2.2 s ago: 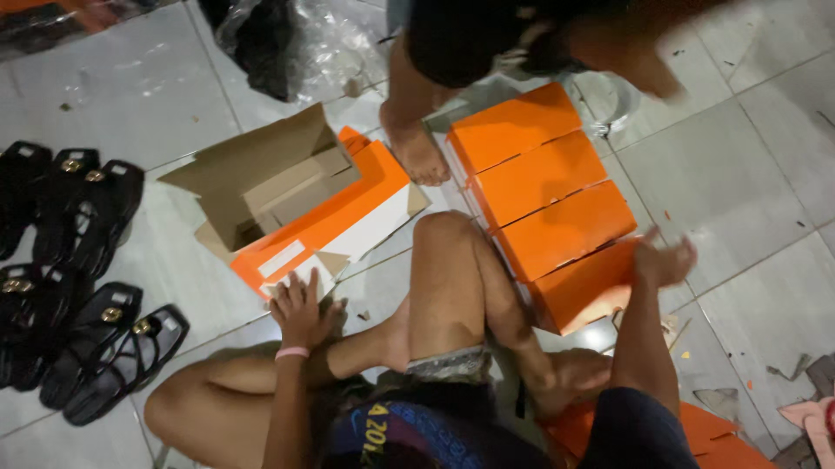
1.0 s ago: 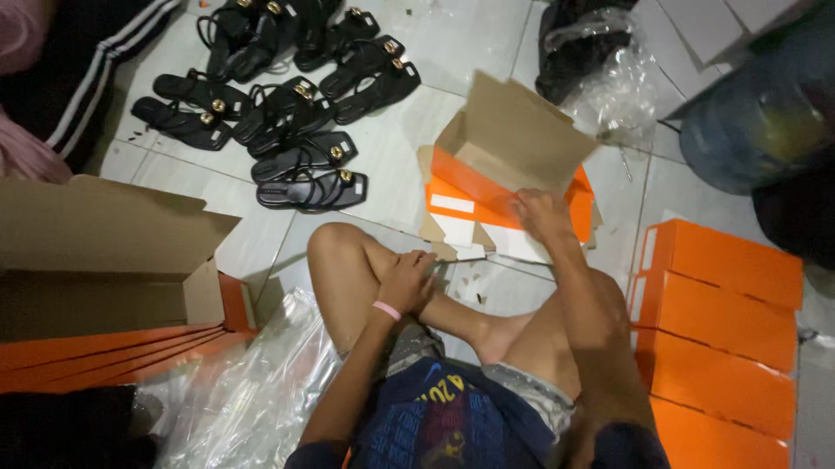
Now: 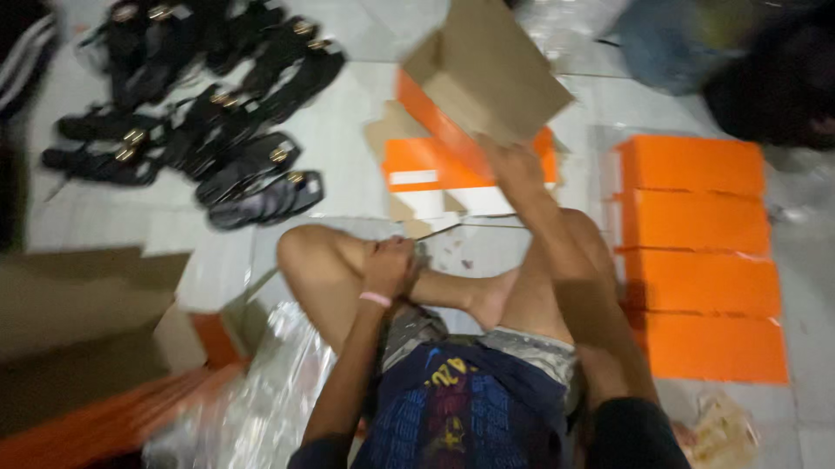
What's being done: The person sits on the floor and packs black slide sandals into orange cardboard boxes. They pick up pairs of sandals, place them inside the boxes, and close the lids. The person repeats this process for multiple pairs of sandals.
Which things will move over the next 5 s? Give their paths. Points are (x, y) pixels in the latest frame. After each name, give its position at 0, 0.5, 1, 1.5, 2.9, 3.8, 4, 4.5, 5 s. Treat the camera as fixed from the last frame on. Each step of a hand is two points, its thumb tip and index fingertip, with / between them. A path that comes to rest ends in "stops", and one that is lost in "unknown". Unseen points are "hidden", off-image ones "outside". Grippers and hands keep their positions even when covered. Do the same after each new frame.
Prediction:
open orange cardboard shoebox: (472, 94) (494, 116) (495, 120) (499, 121) (478, 133) stops
black slide sandal with gold ornament: (99, 165) (99, 165) (99, 165) (99, 165) (99, 165) (89, 145) (46, 139) (347, 187) (485, 237)
black slide sandal with gold ornament: (112, 129) (112, 129) (112, 129) (112, 129) (112, 129) (103, 102) (120, 114) (389, 264) (453, 220)
left hand: (417, 257)/(412, 248) (390, 251)/(394, 236) (252, 238)/(242, 234) (284, 248)/(259, 229) (290, 249)/(266, 234) (307, 250)/(277, 241) (307, 251)/(278, 241) (292, 249)/(273, 235) (404, 259)/(401, 242)
right hand: (502, 159)/(483, 132) (521, 175)/(531, 158) (507, 180)/(534, 149) (505, 158)/(538, 136) (451, 175)/(456, 159) (129, 142)/(92, 128) (88, 145)/(53, 113) (331, 213)/(342, 205) (459, 281)/(472, 275)

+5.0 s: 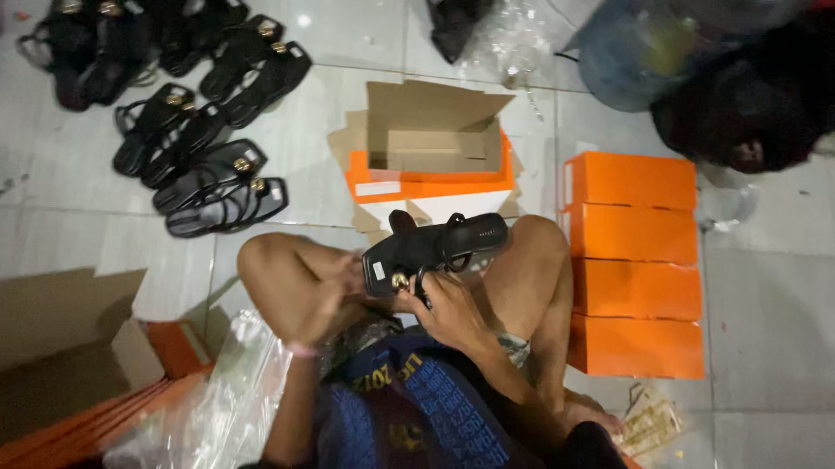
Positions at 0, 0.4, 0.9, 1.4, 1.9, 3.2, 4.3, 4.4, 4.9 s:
black slide sandal with gold ornament: (434, 251) (439, 242) (419, 220) (375, 262) (379, 305) stops
black slide sandal with gold ornament: (407, 232) (435, 291) (459, 297) (485, 266) (479, 246) (435, 233) (409, 315) (406, 314) (395, 273)
left hand: (358, 272)/(357, 254) (397, 282)/(396, 255) (354, 252)/(376, 249) (318, 271)/(323, 263) (345, 292)/(340, 266) (399, 300)/(392, 297) (416, 334)/(414, 328) (415, 334)/(413, 327) (396, 326)/(394, 313)
right hand: (405, 297)/(417, 291) (424, 312)/(432, 281) (466, 305)/(459, 269) (502, 330)/(502, 284) (536, 292)/(529, 256) (455, 248)/(480, 216) (431, 324)/(427, 321) (431, 323)/(427, 323) (414, 320)/(420, 325)

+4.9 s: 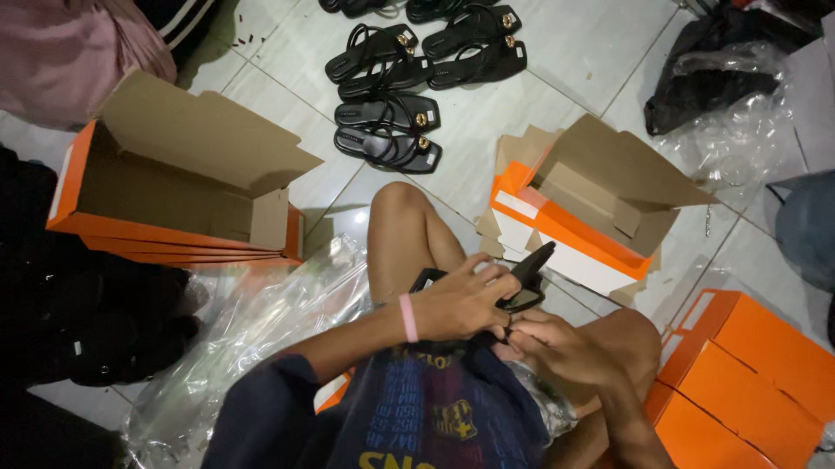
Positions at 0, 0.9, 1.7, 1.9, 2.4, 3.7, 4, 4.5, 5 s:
black slide sandal with gold ornament: (450, 289) hidden hidden hidden hidden (464, 301) (463, 304) (478, 327) (500, 313)
black slide sandal with gold ornament: (515, 287) (505, 301) (530, 325) (527, 328) (522, 326) (432, 241) stops
left hand: (500, 335)/(503, 322) (492, 312)/(480, 312) (514, 329)/(503, 322) (509, 323)/(489, 312) (512, 335)/(494, 322) (462, 331)/(460, 319) (489, 336)/(493, 330) (488, 358)/(485, 363) (504, 313)/(501, 327)
right hand: (513, 338)/(511, 345) (538, 344)/(533, 336) (539, 355)/(537, 350) (539, 355)/(538, 353) (524, 341)/(522, 338) (484, 321)/(484, 317) (497, 331)/(495, 325) (513, 333)/(505, 322) (541, 336)/(523, 332)

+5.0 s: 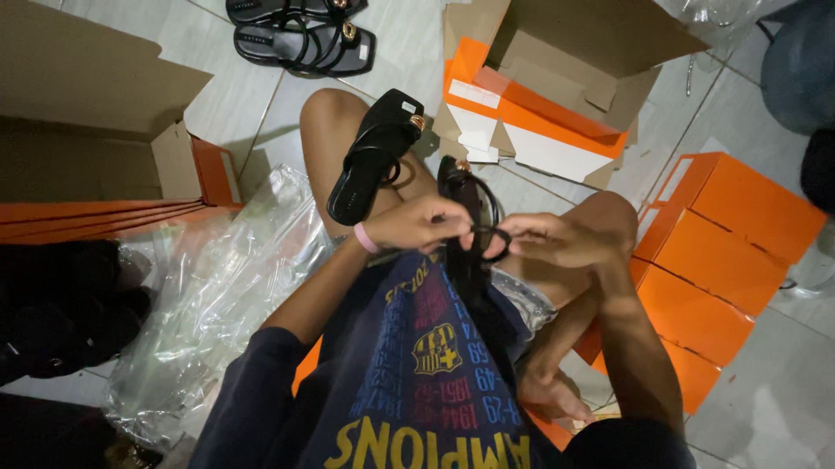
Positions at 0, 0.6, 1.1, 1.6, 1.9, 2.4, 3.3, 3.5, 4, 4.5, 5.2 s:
black slide sandal with gold ornament: (466, 224) (481, 217) (490, 214) (477, 209) (490, 231) (487, 223) (475, 248) (477, 247) (506, 242) (510, 245) (510, 257)
left hand: (466, 230)/(465, 244) (475, 195)/(481, 209) (477, 213)/(485, 214) (470, 227)/(476, 222) (478, 230)/(482, 216) (487, 218)/(492, 202) (472, 265)/(469, 257) (481, 278)/(479, 268) (509, 267)/(509, 258) (515, 261)/(510, 260) (485, 242)/(487, 229)
right hand: (509, 246)/(490, 244) (510, 253)/(504, 239) (536, 225)/(544, 217) (515, 224)/(519, 216) (514, 230)/(517, 222) (510, 250)/(501, 238) (484, 279)/(482, 273) (487, 274)/(488, 269) (513, 265)/(517, 260) (516, 267)/(520, 267) (525, 281)/(532, 278)

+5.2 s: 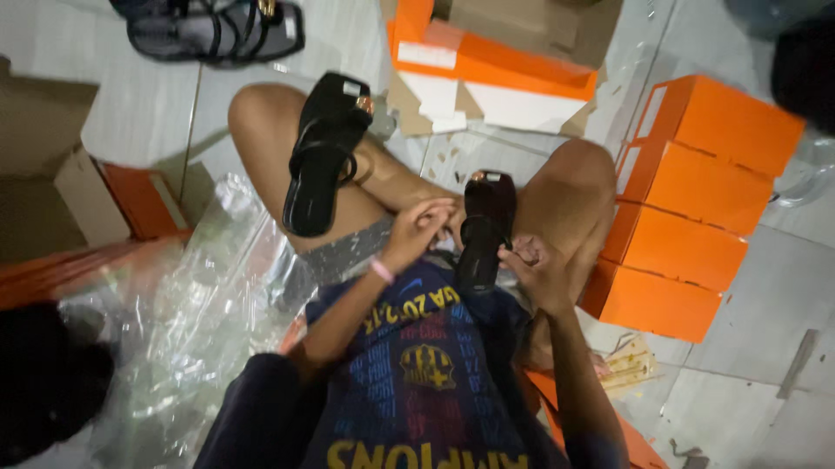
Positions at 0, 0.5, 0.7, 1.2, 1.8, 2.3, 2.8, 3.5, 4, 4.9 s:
black slide sandal with gold ornament: (485, 229) (488, 238) (474, 235) (465, 237) (441, 232) (457, 250) (445, 239) (466, 242) (444, 237) (449, 240)
left hand: (455, 220)/(455, 205) (478, 247)/(485, 251) (489, 267)/(491, 264) (473, 274)/(496, 267) (466, 282)/(469, 273) (471, 291)/(473, 285) (456, 288)/(450, 273) (466, 279)/(462, 278) (439, 269)/(435, 269) (442, 268)/(434, 260)
right hand: (505, 252)/(511, 248) (526, 256)/(528, 237) (514, 258)/(506, 244) (496, 284)/(494, 286) (494, 293)/(485, 279) (480, 297)/(483, 292) (478, 296)/(471, 293) (481, 288)/(471, 278) (473, 285)/(463, 272) (455, 271)/(454, 254)

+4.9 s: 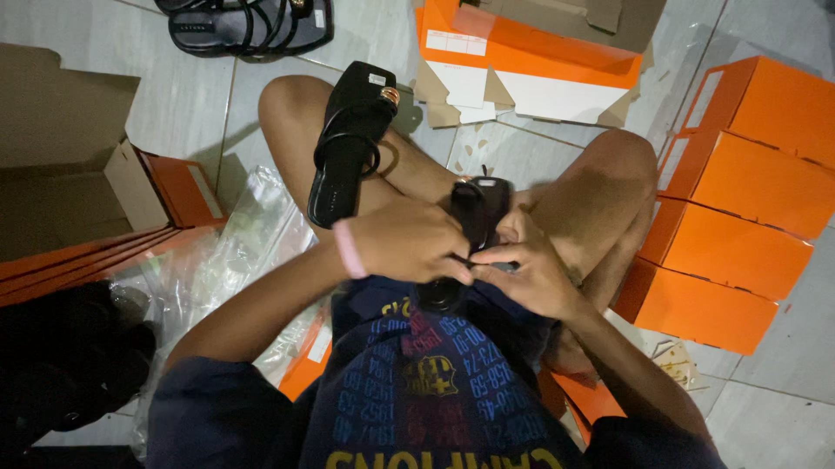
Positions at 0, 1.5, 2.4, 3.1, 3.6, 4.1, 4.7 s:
black slide sandal with gold ornament: (465, 242) (444, 246) (449, 258) (465, 248) (489, 225) (489, 235) (481, 238)
left hand: (455, 271)/(448, 263) (444, 244)/(441, 241) (465, 242)/(449, 232) (512, 225)/(512, 217) (464, 253)/(464, 236) (461, 255)/(450, 246) (457, 256)/(451, 254)
right hand: (470, 274)/(469, 257) (456, 267)/(455, 265) (465, 262)/(470, 259) (496, 247)/(497, 217) (471, 267)/(467, 260) (487, 274)/(488, 264) (505, 284)/(504, 280)

